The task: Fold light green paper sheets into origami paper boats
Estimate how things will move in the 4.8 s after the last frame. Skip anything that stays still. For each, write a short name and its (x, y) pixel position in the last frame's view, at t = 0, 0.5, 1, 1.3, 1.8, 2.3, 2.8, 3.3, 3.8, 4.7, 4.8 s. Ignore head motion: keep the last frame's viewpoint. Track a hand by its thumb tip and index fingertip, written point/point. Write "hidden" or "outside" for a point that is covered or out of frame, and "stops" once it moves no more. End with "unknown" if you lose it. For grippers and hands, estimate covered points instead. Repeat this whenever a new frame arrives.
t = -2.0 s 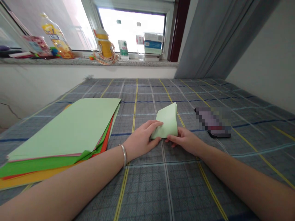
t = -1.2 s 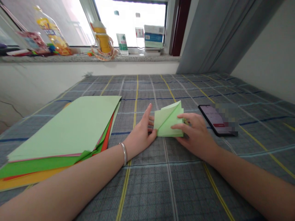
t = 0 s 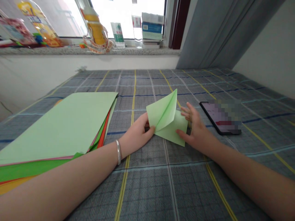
folded light green paper: (167, 119) (177, 121) (169, 120) (168, 118) (163, 120) (162, 120) (168, 125) (171, 129) (171, 128) (168, 124) (167, 124)
left hand: (156, 128)/(160, 114) (162, 146)/(176, 131) (151, 126)/(142, 103) (157, 139)/(161, 137) (164, 141)/(169, 131) (159, 149)/(162, 136) (157, 151)/(166, 145) (156, 151)/(164, 145) (157, 151)/(164, 146) (156, 150)/(167, 143) (156, 150)/(167, 142)
right hand: (178, 131)/(187, 103) (170, 146)/(166, 127) (185, 128)/(173, 130) (188, 124)/(181, 122) (181, 157)/(172, 134) (179, 145)/(170, 144) (189, 147)/(187, 149) (189, 152)/(190, 154) (188, 160)/(194, 159) (179, 131)/(187, 136) (180, 130)/(187, 135)

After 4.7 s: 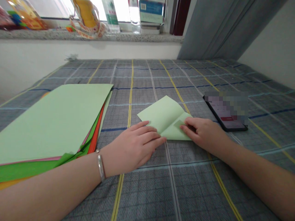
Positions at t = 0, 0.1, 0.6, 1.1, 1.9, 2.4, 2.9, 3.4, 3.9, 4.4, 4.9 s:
left hand: (156, 149)/(168, 141) (156, 148)/(167, 140) (155, 147)/(166, 137) (156, 149)/(166, 141) (157, 150)/(167, 141) (156, 149)/(167, 138) (157, 150)/(167, 136) (161, 160)/(167, 137) (160, 160)/(168, 138) (153, 142)/(158, 137) (153, 144)/(162, 140)
right hand: (181, 127)/(190, 132) (181, 127)/(189, 132) (180, 125)/(188, 128) (180, 124)/(188, 129) (180, 127)/(189, 130) (182, 124)/(189, 129) (181, 123)/(189, 129) (182, 123)/(185, 123) (176, 141)/(166, 137) stops

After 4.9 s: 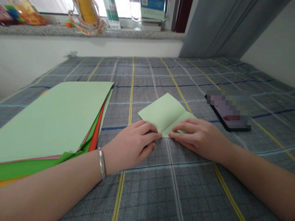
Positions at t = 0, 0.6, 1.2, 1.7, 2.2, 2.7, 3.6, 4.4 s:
left hand: (154, 143)/(163, 139) (151, 141)/(161, 141) (153, 141)/(164, 137) (156, 149)/(167, 137) (158, 150)/(169, 138) (158, 150)/(169, 138) (159, 150)/(168, 140) (158, 149)/(162, 141)
right hand: (177, 140)/(169, 136) (177, 141)/(169, 136) (178, 140)/(168, 136) (178, 139)/(174, 135) (178, 139)/(175, 135) (180, 141)/(175, 139) (181, 143)/(178, 144) (198, 143)/(199, 148)

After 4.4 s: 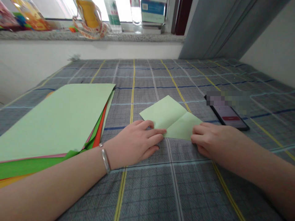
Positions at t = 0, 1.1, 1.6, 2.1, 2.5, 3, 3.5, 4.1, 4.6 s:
folded light green paper: (171, 120) (172, 120) (171, 119) (162, 118) (162, 117) (167, 119) (170, 118) (171, 120) (166, 120)
left hand: (158, 147)/(162, 140) (157, 144)/(157, 142) (157, 138)/(164, 134) (167, 141)/(164, 139) (166, 138)/(162, 139) (163, 136)/(161, 137) (161, 135)/(159, 135) (163, 139)/(162, 134) (164, 140)/(165, 138)
right hand: (197, 142)/(199, 147) (207, 142)/(207, 147) (194, 140)/(194, 140) (171, 140)/(173, 141) (169, 140)/(172, 141) (178, 137)/(179, 140) (188, 134)/(189, 137) (186, 139)/(185, 141) (179, 139)/(180, 141)

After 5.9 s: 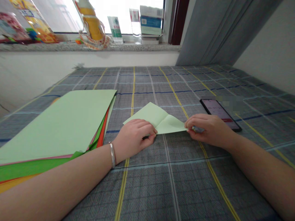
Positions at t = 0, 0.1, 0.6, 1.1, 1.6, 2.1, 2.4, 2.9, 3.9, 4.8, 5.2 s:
folded light green paper: (157, 120) (157, 119) (156, 118) (180, 134) (163, 105) (164, 105) (165, 106) (169, 124) (169, 130) (167, 129) (166, 128)
left hand: (153, 134)/(152, 137) (151, 133)/(150, 137) (151, 134)/(159, 125) (153, 135)/(167, 132) (155, 128)/(160, 130) (155, 125)/(153, 132) (155, 124)/(157, 122) (151, 121)/(145, 106) (151, 138)/(162, 127) (157, 147)/(167, 131) (164, 141)/(164, 118)
right hand: (191, 130)/(189, 131) (193, 128)/(191, 130) (189, 128)/(187, 128) (184, 128)/(181, 110) (185, 119)/(184, 118) (179, 127)/(178, 122) (184, 118)/(182, 113) (185, 120)/(184, 119) (191, 128)/(179, 121) (183, 138)/(180, 138) (173, 129)/(179, 130)

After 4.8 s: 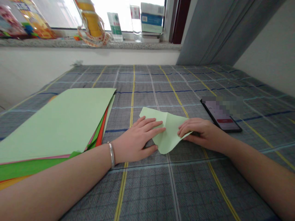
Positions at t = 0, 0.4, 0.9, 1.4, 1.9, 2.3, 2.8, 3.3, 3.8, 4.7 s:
left hand: (157, 147)/(168, 131) (164, 141)/(164, 118) (165, 146)/(164, 121) (164, 153)/(164, 122) (164, 147)/(166, 126) unknown
right hand: (184, 138)/(180, 139) (173, 129)/(180, 131) (173, 128)/(179, 130) (173, 128)/(178, 129) (174, 129)/(181, 131) (178, 129)/(187, 135) (181, 134)/(193, 136) (176, 127)/(184, 131) stops

